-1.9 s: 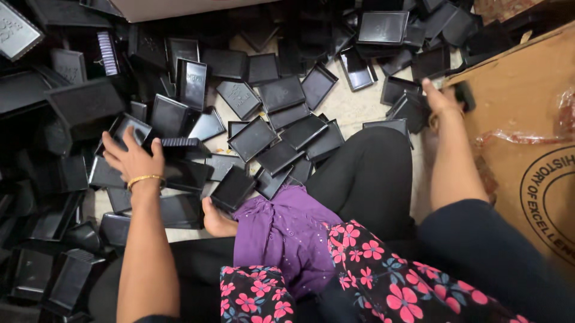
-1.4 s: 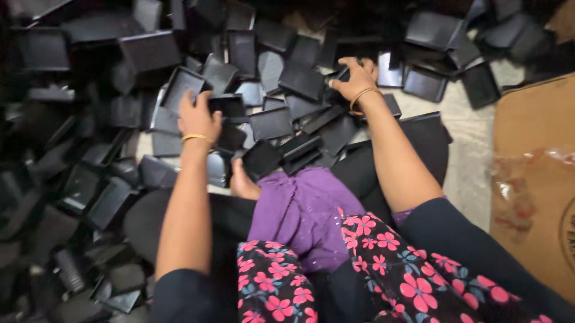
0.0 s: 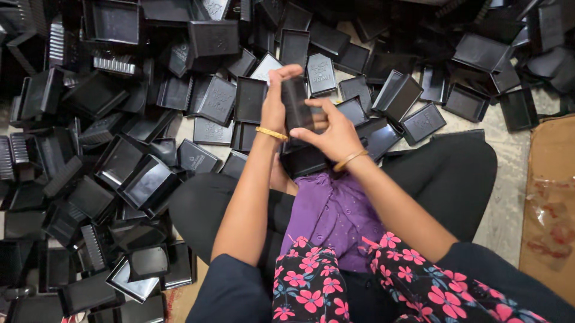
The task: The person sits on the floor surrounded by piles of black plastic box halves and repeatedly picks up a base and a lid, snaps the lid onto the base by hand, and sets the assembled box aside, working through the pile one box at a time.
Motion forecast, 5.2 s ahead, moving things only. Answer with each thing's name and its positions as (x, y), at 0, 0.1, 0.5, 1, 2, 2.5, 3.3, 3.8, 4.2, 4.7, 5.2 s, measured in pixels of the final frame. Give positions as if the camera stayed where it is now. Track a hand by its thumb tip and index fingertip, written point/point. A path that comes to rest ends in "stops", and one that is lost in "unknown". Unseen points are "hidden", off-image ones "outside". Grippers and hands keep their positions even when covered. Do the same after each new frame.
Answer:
black plastic box base: hidden hidden hidden hidden (295, 108) (288, 117) hidden hidden hidden hidden hidden
black plastic box lid: hidden hidden hidden (323, 101) (302, 107) (292, 111) hidden hidden hidden hidden hidden
black plastic box base: hidden hidden hidden hidden hidden hidden (301, 125) (287, 112) (300, 112) (289, 120) hidden
black plastic box lid: hidden hidden hidden hidden hidden hidden (337, 118) (310, 113) (307, 110) (293, 113) hidden
left hand: (268, 70)/(297, 68) (274, 69)/(296, 86) (244, 69)/(264, 87) (266, 110)/(265, 103) (278, 80)/(299, 78) (255, 77)/(267, 92) (298, 109)/(299, 97) (276, 81)/(288, 80) (283, 82)/(305, 84) (251, 79)/(269, 93) (284, 103)/(276, 102)
right hand: (297, 134)/(307, 105) (305, 128)/(303, 114) (293, 126)/(306, 109) (309, 104)/(305, 92) (294, 131)/(307, 103) (296, 137)/(307, 122) (343, 103)/(338, 92) (304, 130)/(320, 106) (299, 129)/(313, 106) (304, 140)/(317, 125) unknown

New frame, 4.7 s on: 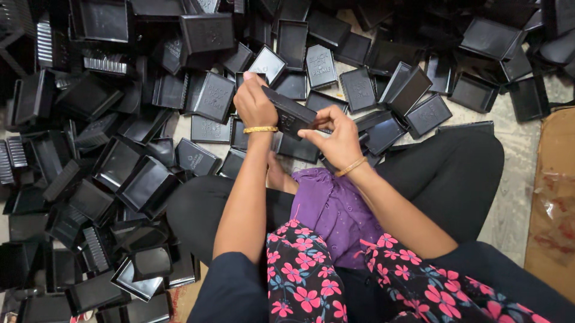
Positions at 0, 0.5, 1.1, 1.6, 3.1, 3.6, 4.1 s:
black plastic box base: (249, 95) (247, 96) (249, 68) (270, 92) hidden hidden hidden
black plastic box lid: hidden hidden (343, 79) (289, 80) hidden hidden hidden
black plastic box base: hidden hidden hidden hidden (249, 133) (273, 90) (275, 92)
black plastic box lid: hidden hidden hidden hidden (345, 142) (336, 128) (326, 132)
left hand: (248, 74)/(267, 88) (283, 96)/(275, 96) (212, 66)/(232, 50) (244, 64)/(272, 49) (268, 118)/(270, 107) (256, 77)/(255, 76) (240, 75)/(261, 63)

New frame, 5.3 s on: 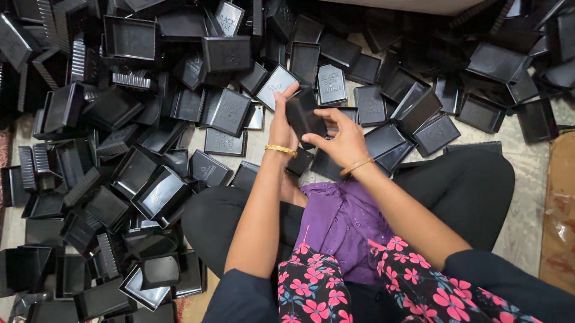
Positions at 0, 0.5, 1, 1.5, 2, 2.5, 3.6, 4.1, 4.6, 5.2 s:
black plastic box base: (299, 117) (294, 132) hidden hidden hidden hidden hidden hidden hidden hidden
black plastic box lid: (308, 113) (298, 126) hidden hidden hidden hidden hidden hidden hidden hidden
black plastic box base: (299, 161) (299, 161) (291, 155) (319, 117) (303, 118) (311, 138) hidden hidden hidden hidden
black plastic box lid: hidden hidden hidden (374, 119) (316, 120) (319, 135) hidden hidden hidden hidden
black plastic box base: (275, 87) (275, 87) (275, 87) (275, 87) (275, 87) (275, 87) (267, 104) (285, 117) (292, 116) (294, 129)
black plastic box lid: hidden hidden hidden hidden hidden hidden (309, 104) (312, 109) (311, 107) (298, 122)
left hand: (274, 94)/(297, 84) (262, 98)/(275, 111) (309, 163)/(297, 135) (309, 116)/(304, 105) (295, 108)/(307, 78) (291, 94)/(306, 107) (256, 101)/(245, 82) (258, 89)/(283, 76) (265, 84)/(296, 77) (252, 91)/(274, 105)
right hand: (305, 139)/(317, 113) (305, 152)/(318, 138) outside (363, 135)/(381, 94) (314, 126)/(329, 102) (319, 131)/(309, 130) (305, 129)/(298, 106) (333, 118)/(329, 108) (313, 130)/(322, 103) (305, 148)/(310, 128)

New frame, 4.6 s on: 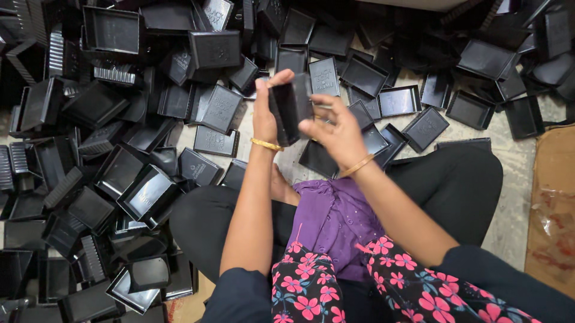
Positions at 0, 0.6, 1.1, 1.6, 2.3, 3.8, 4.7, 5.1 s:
black plastic box base: (284, 113) (286, 126) hidden hidden hidden hidden hidden hidden
black plastic box lid: (303, 103) (290, 119) hidden hidden hidden hidden hidden hidden
black plastic box base: hidden hidden (261, 89) (269, 101) (279, 110) hidden hidden hidden
black plastic box lid: hidden hidden hidden (303, 87) (302, 113) hidden hidden hidden
black plastic box base: hidden hidden (222, 111) (222, 111) (222, 111) (231, 106) (298, 116) (309, 120)
black plastic box lid: hidden hidden hidden hidden hidden (358, 136) (347, 112) (316, 118)
left hand: (256, 80)/(287, 73) (242, 87)/(265, 101) (269, 99)/(268, 97) (273, 113)/(263, 101) (263, 85)/(284, 83) (251, 111)/(226, 80) (271, 88)/(295, 85) (291, 94)/(310, 92)
right hand: (305, 127)/(314, 99) (297, 145)/(303, 125) outside (305, 122)/(298, 93) (303, 122)/(312, 99) (464, 1)/outside (338, 129)/(352, 95) (310, 139)/(320, 116)

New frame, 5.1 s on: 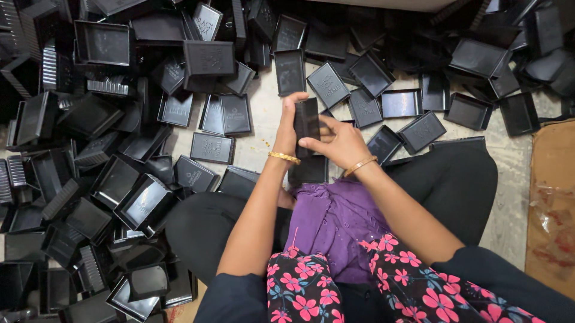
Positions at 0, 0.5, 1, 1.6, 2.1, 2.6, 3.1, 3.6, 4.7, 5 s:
black plastic box base: (303, 124) (285, 134) hidden hidden hidden hidden hidden hidden hidden hidden
black plastic box lid: (309, 122) (287, 127) hidden hidden hidden hidden hidden hidden hidden hidden
black plastic box base: (236, 114) (236, 114) (242, 112) (199, 133) (198, 139) (195, 140) (178, 183) hidden hidden hidden
black plastic box lid: hidden (326, 129) (326, 129) (330, 133) (246, 99) (184, 141) (168, 174) hidden hidden hidden
left hand: (284, 99)/(304, 96) (252, 96)/(267, 109) (256, 117)/(234, 94) (155, 123)/(169, 111) (148, 131)/(165, 116) (145, 144)/(163, 119) (113, 172)/(137, 187) (176, 171)/(174, 170) (117, 171)/(135, 140) (123, 172)/(139, 141)
right hand: (305, 143)/(314, 119) (293, 154)/(306, 139) (347, 75)/(356, 63) (334, 146)/(316, 116) (252, 119)/(272, 106) (207, 166)/(202, 134) (194, 188)/(199, 168) (288, 7)/(295, 10) (173, 190)/(164, 145) (179, 189)/(167, 150)

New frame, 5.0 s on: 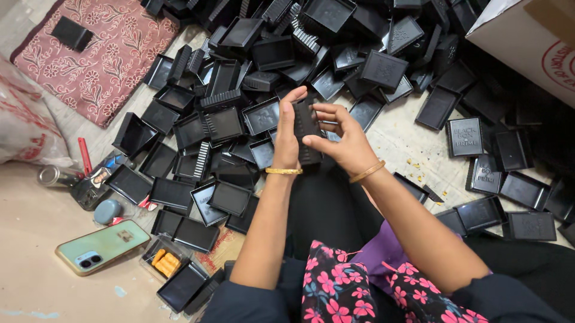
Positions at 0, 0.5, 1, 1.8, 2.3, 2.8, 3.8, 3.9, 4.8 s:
black plastic box base: (224, 124) (224, 124) (225, 125) (229, 127) (273, 123) (275, 123) hidden hidden hidden
black plastic box lid: hidden hidden hidden (309, 114) (295, 112) (287, 117) hidden hidden hidden
black plastic box base: hidden hidden hidden hidden hidden (222, 79) (222, 79) (225, 78) (269, 123)
left hand: (283, 105)/(302, 91) (284, 100)/(276, 117) (255, 126)/(246, 125) (234, 139)/(225, 122) (275, 127)/(268, 101) (249, 108)/(267, 96) (248, 91)/(248, 92) (245, 85)/(241, 84) (237, 103)/(261, 96)
right hand: (309, 143)/(316, 109) (312, 147)/(312, 133) unknown

